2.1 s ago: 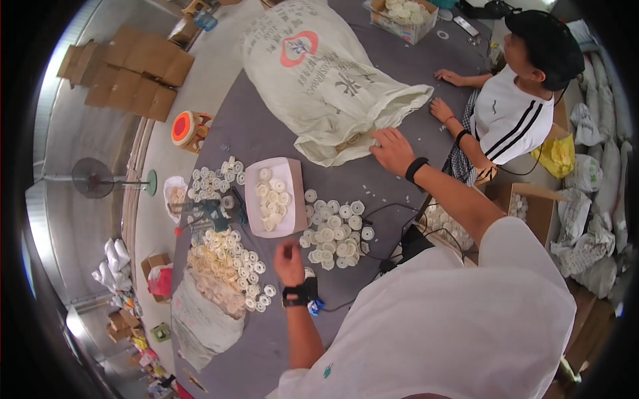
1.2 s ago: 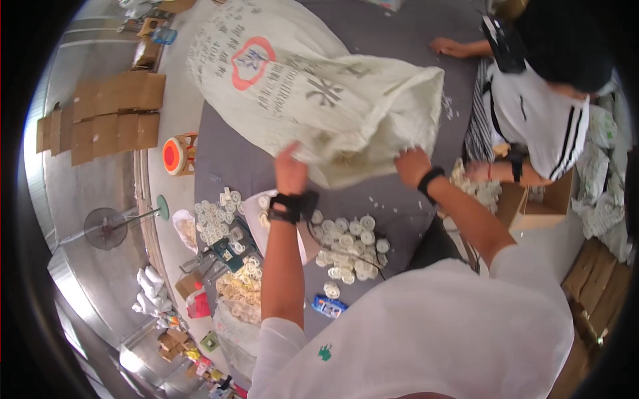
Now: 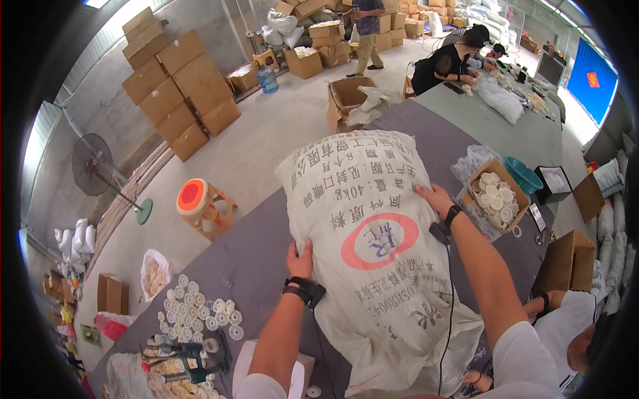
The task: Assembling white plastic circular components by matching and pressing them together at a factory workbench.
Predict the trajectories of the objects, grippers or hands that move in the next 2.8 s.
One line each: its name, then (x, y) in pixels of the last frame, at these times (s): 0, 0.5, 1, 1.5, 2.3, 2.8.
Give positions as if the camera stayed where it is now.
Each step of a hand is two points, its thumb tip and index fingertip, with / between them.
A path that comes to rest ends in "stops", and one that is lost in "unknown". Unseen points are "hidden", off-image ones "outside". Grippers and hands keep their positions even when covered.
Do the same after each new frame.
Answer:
large white printed woven sack: (377, 254) (365, 263) (361, 277) (345, 261) (357, 262) (363, 255)
left hand: (309, 238)/(298, 238) (324, 295)/(305, 285) (299, 289)/(308, 288) (252, 246)/(260, 239) (307, 278)/(313, 278) (270, 249)/(273, 235)
right hand: (416, 186)/(422, 185) (430, 231)/(427, 227) (419, 221)/(419, 227) (355, 121)/(354, 121) (410, 199)/(417, 204) (400, 147)/(397, 146)

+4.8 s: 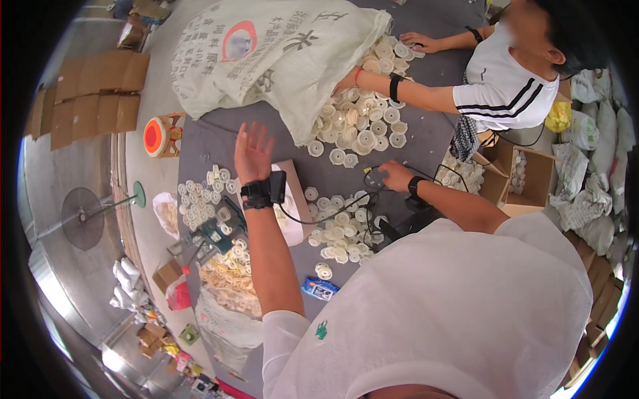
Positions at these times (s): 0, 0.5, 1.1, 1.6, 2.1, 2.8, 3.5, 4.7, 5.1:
small wooden stool: hidden hidden hidden hidden (435, 266) (447, 269) (455, 280) hidden hidden
left hand: (240, 134)/(244, 123) (312, 245)/(315, 236) (370, 261)/(371, 256) (398, 259)/(400, 256) (410, 258)/(410, 257) (450, 267)/(449, 265) (454, 262)/(452, 263) (408, 217)/(405, 214) (419, 245)/(417, 243)
right hand: (385, 181)/(378, 168) (431, 193)/(429, 185) (422, 224)/(421, 215) (451, 248)/(449, 244) (466, 252)/(464, 249) (473, 251)/(471, 251) (451, 245)/(448, 240) (428, 223)/(425, 220) (446, 226)/(443, 220)

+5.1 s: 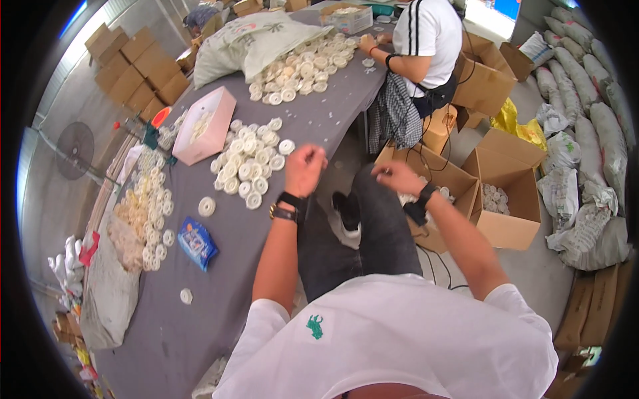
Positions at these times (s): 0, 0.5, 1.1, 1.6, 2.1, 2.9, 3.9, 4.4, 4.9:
white plastic disc: hidden hidden hidden hidden hidden (297, 82) (297, 82) (299, 84) (310, 85)
white plastic disc: hidden hidden hidden hidden hidden (294, 74) (327, 80) (323, 83) (316, 85)
left hand: (321, 151)/(322, 157) (220, 108)/(239, 105) unknown
right hand: (379, 178)/(374, 173) (383, 109)/(375, 102) (378, 112)/(369, 107) (329, 132)/(322, 129) (339, 107)/(335, 95) (300, 71)/(293, 74) (312, 93)/(326, 72) (313, 95)/(328, 71) (307, 96)/(318, 73)

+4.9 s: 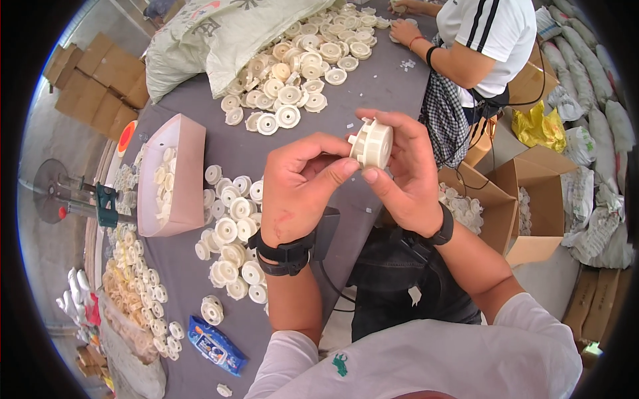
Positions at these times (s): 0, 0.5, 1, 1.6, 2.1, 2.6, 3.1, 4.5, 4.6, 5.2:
white plastic disc: (363, 145) (433, 176) hidden hidden hidden hidden hidden hidden hidden hidden
white plastic disc: (377, 146) (441, 172) hidden hidden hidden hidden hidden hidden hidden hidden
white plastic disc: hidden hidden hidden (307, 97) (312, 136) (322, 137) (287, 141) (324, 156) (323, 154) (394, 165)
white plastic disc: hidden hidden hidden hidden hidden (321, 110) (347, 113) (329, 164) (328, 162) (401, 163)
left hand: (355, 164)/(352, 152) (347, 171)/(335, 157) (173, 177)/(176, 181) (225, 158)/(223, 160) (305, 178)/(291, 126) (331, 160)/(309, 119) (298, 163)/(276, 122) (317, 186)/(308, 143) (316, 185)/(308, 144) (282, 179)/(273, 154)
right hand: (362, 174)/(378, 114) (441, 192)/(426, 159) (325, 121)/(303, 98) (306, 100)/(298, 92) (314, 162)/(307, 105) (336, 156)/(331, 106) (353, 133)/(362, 91) (339, 188)/(349, 124) (339, 187)/(351, 120) (413, 166)/(396, 151)

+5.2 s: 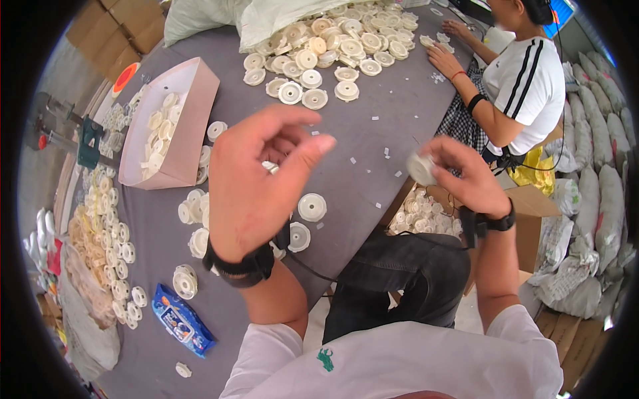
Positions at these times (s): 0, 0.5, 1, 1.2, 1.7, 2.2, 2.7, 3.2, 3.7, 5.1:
white plastic disc: (346, 91) (346, 91) (345, 98) (339, 112) (293, 188) (288, 199) (355, 167) hidden hidden hidden
white plastic disc: (315, 99) (315, 99) (315, 99) (315, 99) (315, 99) (315, 99) (315, 99) (315, 99) (293, 89) (296, 186)
white plastic disc: (291, 93) (291, 93) (291, 93) (291, 93) (291, 93) (291, 93) (291, 93) (291, 93) (288, 95) (264, 227)
left hand: (330, 151)/(324, 121) (471, 317)/(464, 309) (472, 293)/(466, 289) (479, 292)/(471, 281) (490, 289)/(484, 282) (485, 289)/(477, 280) (488, 287)/(483, 283) (480, 294)/(473, 284) (478, 283)/(475, 274) (492, 291)/(487, 285)
right hand: (437, 174)/(425, 155) (357, 104)/(371, 89) (346, 115)/(349, 82) (338, 135)/(342, 99) (308, 202)/(286, 173) (306, 209)/(283, 180) (377, 182)/(353, 153) (353, 134)/(351, 111) (296, 100)/(285, 77) (289, 199)/(271, 176)

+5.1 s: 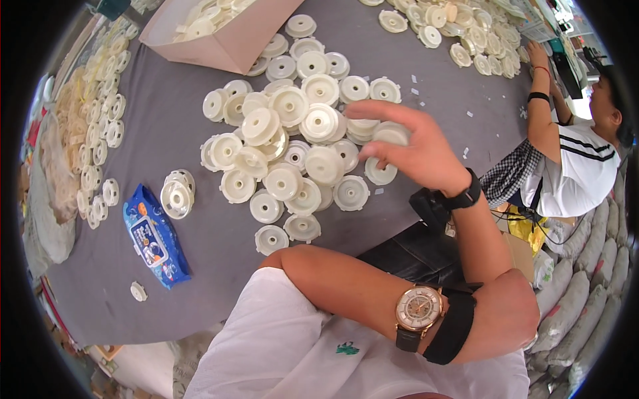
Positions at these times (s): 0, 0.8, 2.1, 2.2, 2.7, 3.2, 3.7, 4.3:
white plastic disc: (390, 138) (432, 170) hidden hidden hidden hidden hidden hidden
white plastic disc: (430, 37) (430, 37) (424, 15) (418, 17) (413, 14) (301, 140) hidden hidden
white plastic disc: hidden hidden hidden hidden hidden hidden (451, 23) (449, 59)
left hand: (503, 329)/(501, 322) (505, 338)/(498, 325) (509, 319)/(512, 304) (514, 316)/(515, 300) (515, 320)/(514, 307) (514, 321)/(510, 308) (518, 321)/(514, 308) (506, 323)/(505, 310)
right hand: (375, 149)/(361, 109) (468, 147)/(421, 132) (410, 23)/(418, 20) (413, 22)/(422, 20) (435, 17)/(427, 24) (399, 52)/(398, 38) (444, 30)/(453, 6) (431, 79)/(462, 43)

